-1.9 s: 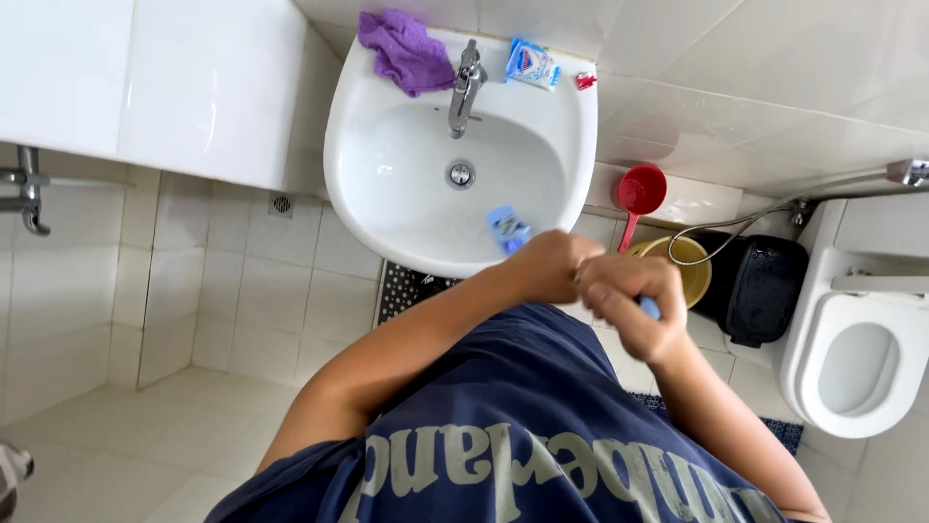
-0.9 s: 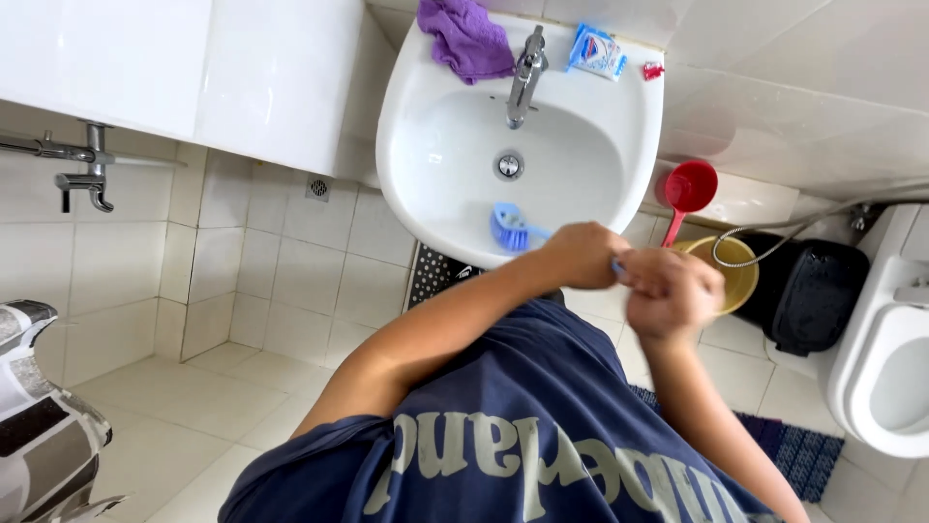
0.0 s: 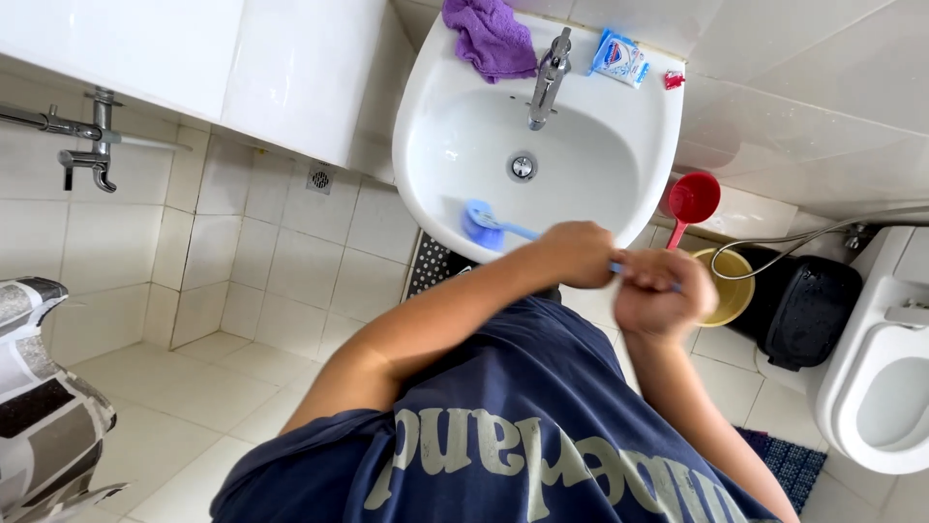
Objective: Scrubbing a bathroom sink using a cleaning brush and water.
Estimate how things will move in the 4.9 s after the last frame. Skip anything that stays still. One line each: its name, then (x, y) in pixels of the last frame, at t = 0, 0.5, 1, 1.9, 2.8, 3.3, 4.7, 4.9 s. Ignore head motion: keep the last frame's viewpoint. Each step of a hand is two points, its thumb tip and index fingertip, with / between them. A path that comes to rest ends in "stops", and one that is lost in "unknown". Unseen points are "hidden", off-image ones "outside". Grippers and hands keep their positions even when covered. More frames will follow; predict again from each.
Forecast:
blue cleaning brush: (496, 225) (476, 215) (472, 206) (482, 209) (522, 233) (508, 219) (530, 231) (485, 221)
left hand: (608, 271)/(595, 266) (567, 271)/(561, 265) (554, 263)/(551, 268) (571, 255)/(561, 252) (622, 275)/(571, 281) (591, 252)/(549, 261) (616, 286)/(609, 277) (573, 283)/(559, 279)
right hand: (681, 259)/(670, 285) (641, 257)/(631, 283) (609, 257)/(606, 289) (591, 256)/(587, 282) outside/(791, 445) (873, 457)/(833, 395) (611, 287)/(610, 298) (590, 299)/(594, 314)

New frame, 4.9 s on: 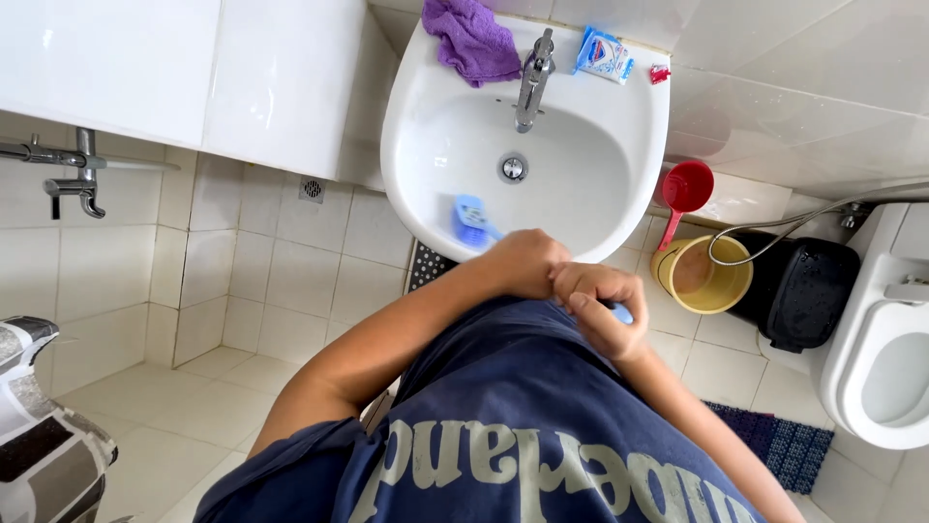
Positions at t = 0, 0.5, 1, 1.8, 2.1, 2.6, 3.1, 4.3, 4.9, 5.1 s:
blue cleaning brush: (478, 222) (487, 224) (516, 233) (527, 231) (547, 223) (574, 201) (566, 189) (569, 242) (591, 221) (585, 178)
left hand: (571, 279)/(556, 275) (574, 284)/(575, 271) (597, 296)/(589, 288) (613, 286)/(628, 265) (628, 272)/(624, 260) (637, 262)/(623, 251) (634, 245)/(613, 244) (635, 319)/(612, 310) (635, 310)/(608, 297) (634, 254)/(616, 244)
right hand: (588, 297)/(593, 312) (584, 296)/(593, 310) (594, 310)/(601, 322) (725, 303)/(615, 313) (665, 258)/(645, 295) (593, 292)/(603, 300) (588, 294)/(600, 295) (607, 381)/(625, 378) (587, 390)/(613, 381) (606, 300)/(633, 303)

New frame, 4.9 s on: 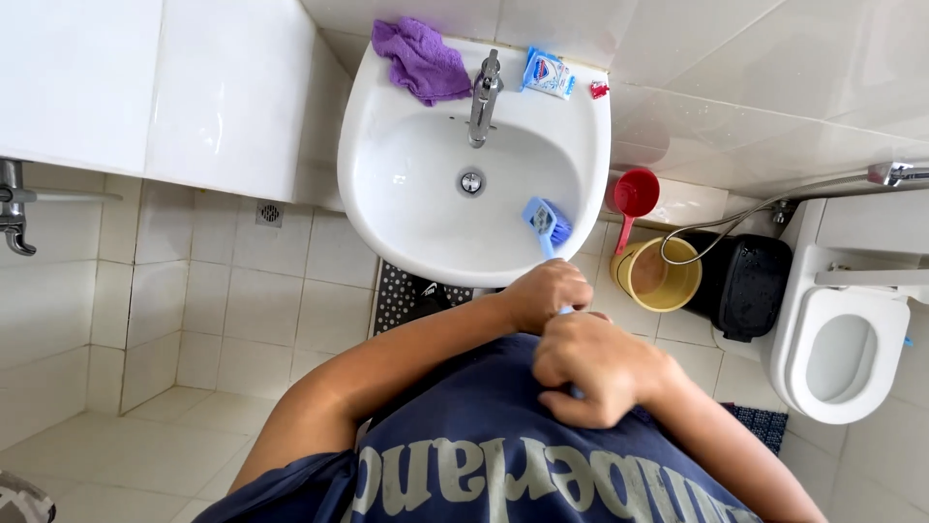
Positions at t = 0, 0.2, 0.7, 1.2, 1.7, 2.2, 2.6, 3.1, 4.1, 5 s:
blue cleaning brush: (544, 230) (536, 189) (568, 188) (537, 169) (526, 158) (518, 132) (501, 138) (491, 231) (386, 163) (396, 140)
left hand: (593, 312)/(566, 301) (588, 259)/(570, 250) (651, 241)/(636, 241) (629, 207)/(606, 203) (618, 190)/(600, 186) (606, 183)/(594, 178) (586, 177)/(577, 176) (605, 270)/(600, 265) (432, 252)/(416, 239) (410, 170)/(404, 162)
right hand: (551, 392)/(575, 382) (563, 304)/(588, 305) (667, 298)/(653, 302) (620, 255)/(616, 255) (628, 206)/(633, 214) (622, 238)/(623, 235) (596, 235)/(607, 233) (679, 256)/(664, 265) (379, 305)/(421, 292) (304, 215)/(341, 231)

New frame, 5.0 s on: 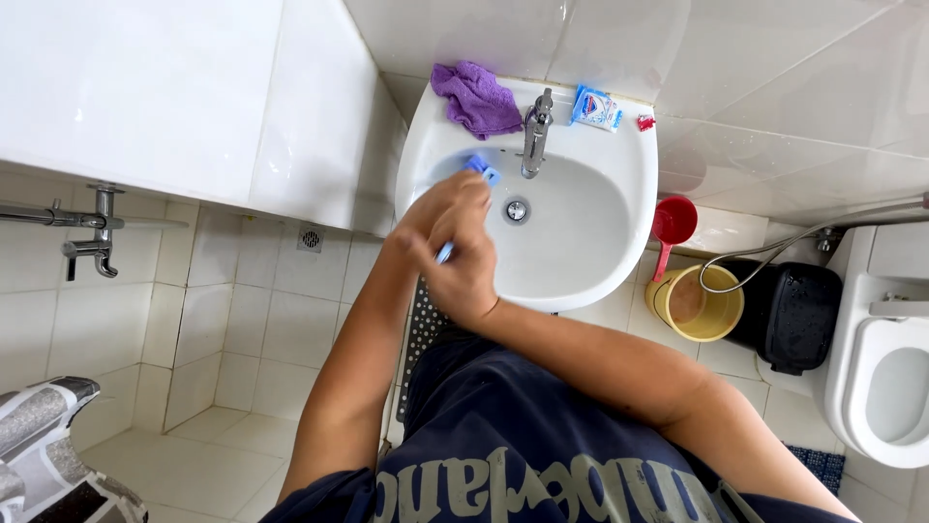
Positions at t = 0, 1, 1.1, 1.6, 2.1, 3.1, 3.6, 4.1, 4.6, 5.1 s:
blue cleaning brush: (480, 170) (486, 165) (485, 167) (472, 184) (457, 184) (492, 259) (588, 231) (617, 219) (654, 209) (620, 205)
left hand: (486, 197)/(481, 190) (469, 207)/(476, 192) (465, 212)/(474, 202) (456, 209)/(465, 203) (465, 226)/(475, 215) (550, 304)/(556, 290) (632, 290)/(627, 279) (670, 274)/(663, 268) (706, 250)/(714, 241) (686, 224)/(677, 222)
right hand: (399, 239)/(434, 254) (395, 285)/(409, 266) (392, 285)/(405, 269) (398, 262)/(413, 256) (423, 304)/(442, 301) (531, 369)/(536, 351) (623, 308)/(632, 305) (685, 314)/(686, 290) (780, 318)/(763, 292) (716, 283)/(692, 276)

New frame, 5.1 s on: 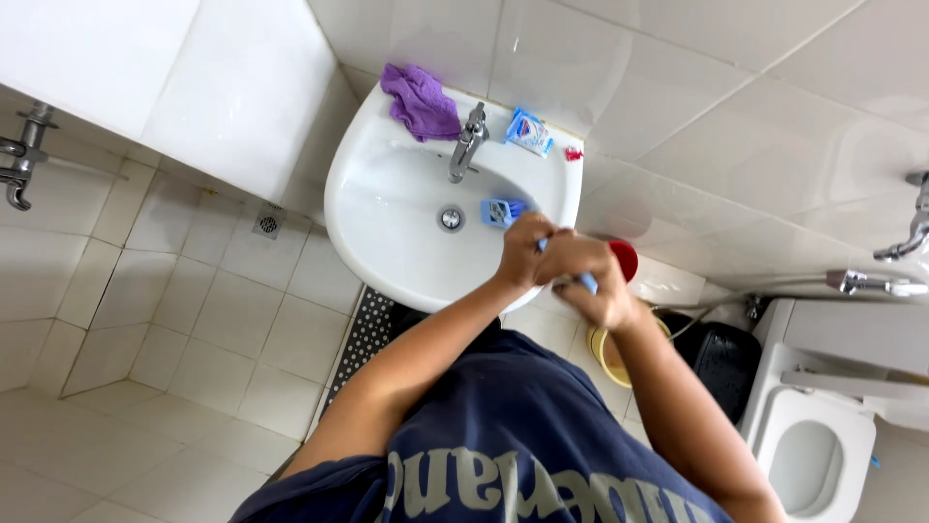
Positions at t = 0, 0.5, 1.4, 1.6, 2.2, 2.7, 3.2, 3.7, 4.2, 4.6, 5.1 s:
blue cleaning brush: (507, 215) (509, 205) (486, 230) (467, 255) (378, 231) (475, 253) (486, 269) (510, 254) (444, 269) (430, 247) (370, 222)
left hand: (574, 248)/(566, 245) (573, 235)/(563, 238) (554, 279)/(540, 278) (500, 319)/(510, 316) (458, 291)/(465, 285) (534, 316)/(538, 303) (517, 339)/(515, 332) (549, 326)/(542, 312) (513, 318)/(514, 309) (492, 302)/(491, 294) (451, 289)/(442, 277)
right hand: (567, 294)/(546, 284) (558, 287)/(542, 270) (595, 245)/(565, 261) (495, 321)/(479, 323) (455, 298)/(447, 301) (490, 307)/(506, 318) (469, 394)/(499, 384) (518, 375)/(547, 373) (530, 321)/(533, 326) (499, 320)/(500, 331) (471, 298)/(472, 308)

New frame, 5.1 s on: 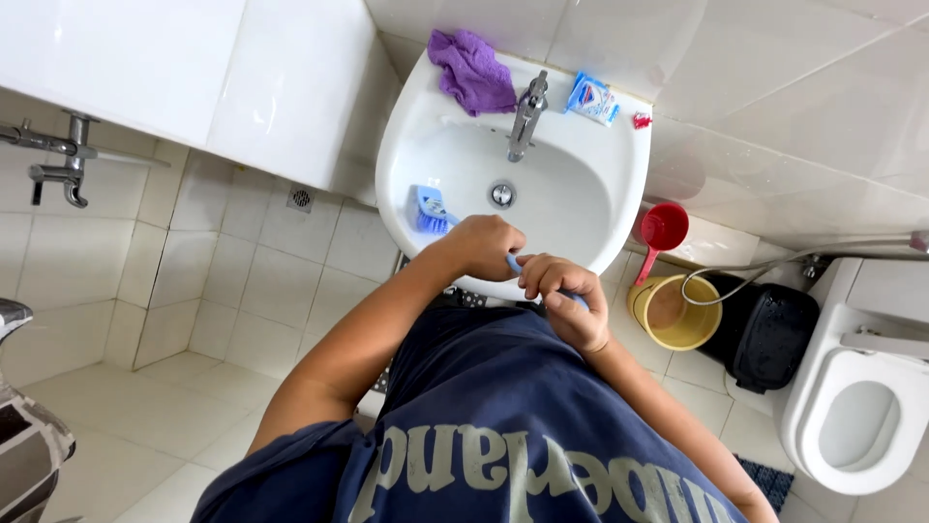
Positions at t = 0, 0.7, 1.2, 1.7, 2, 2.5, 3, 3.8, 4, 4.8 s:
blue cleaning brush: (436, 212) (429, 211) (518, 231) (572, 224) (451, 220) (548, 234) (530, 230) (482, 217) (460, 218) (539, 224)
left hand: (516, 273)/(504, 260) (489, 260)/(486, 248) (534, 283)/(524, 278) (577, 273)/(573, 269) (512, 277)/(512, 261) (549, 289)/(537, 284) (537, 268)/(535, 264) (517, 269)/(526, 262) (510, 280)/(513, 271) (529, 256)/(524, 252)
right hand: (560, 296)/(557, 304) (440, 276)/(464, 284) (461, 324)/(494, 321) (485, 313)/(517, 297) (505, 294)/(509, 294) (468, 341)/(494, 331) (464, 278)/(493, 281) (481, 275)/(495, 281) (489, 291)/(507, 292) (530, 265)/(536, 271)

